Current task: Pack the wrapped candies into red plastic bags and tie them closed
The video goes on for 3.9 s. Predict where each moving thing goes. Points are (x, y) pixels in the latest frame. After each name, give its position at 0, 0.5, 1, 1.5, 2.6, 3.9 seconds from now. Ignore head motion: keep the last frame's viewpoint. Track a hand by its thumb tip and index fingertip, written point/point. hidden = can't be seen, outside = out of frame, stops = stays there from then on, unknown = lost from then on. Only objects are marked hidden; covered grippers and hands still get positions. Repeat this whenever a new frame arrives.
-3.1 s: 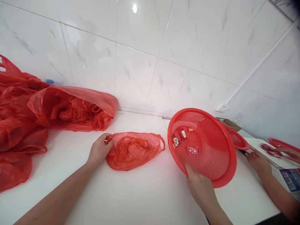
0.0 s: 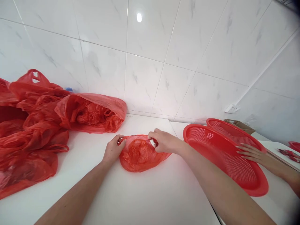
handful of wrapped candies: (154, 143) (145, 150) stops
red and white wrapped candy: hidden hidden hidden hidden (229, 148) (147, 145)
left hand: (125, 140)/(125, 139) (125, 140)/(126, 139) (126, 141)/(126, 139) (126, 141)/(126, 140) (126, 142)/(126, 140) (125, 149)/(126, 143)
right hand: (160, 149)/(154, 144) (175, 134)/(175, 132) (251, 145)/(244, 152) (251, 148)/(249, 147) (225, 137)/(224, 141) (165, 143)/(167, 135)

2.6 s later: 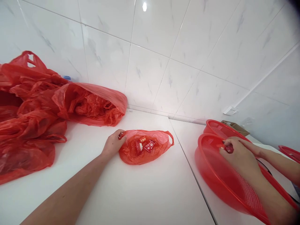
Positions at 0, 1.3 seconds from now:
red and white wrapped candy: (229, 148) (147, 141)
left hand: (125, 137)/(126, 135) (125, 143)/(126, 137)
right hand: (226, 137)/(224, 141) (165, 140)/(168, 133)

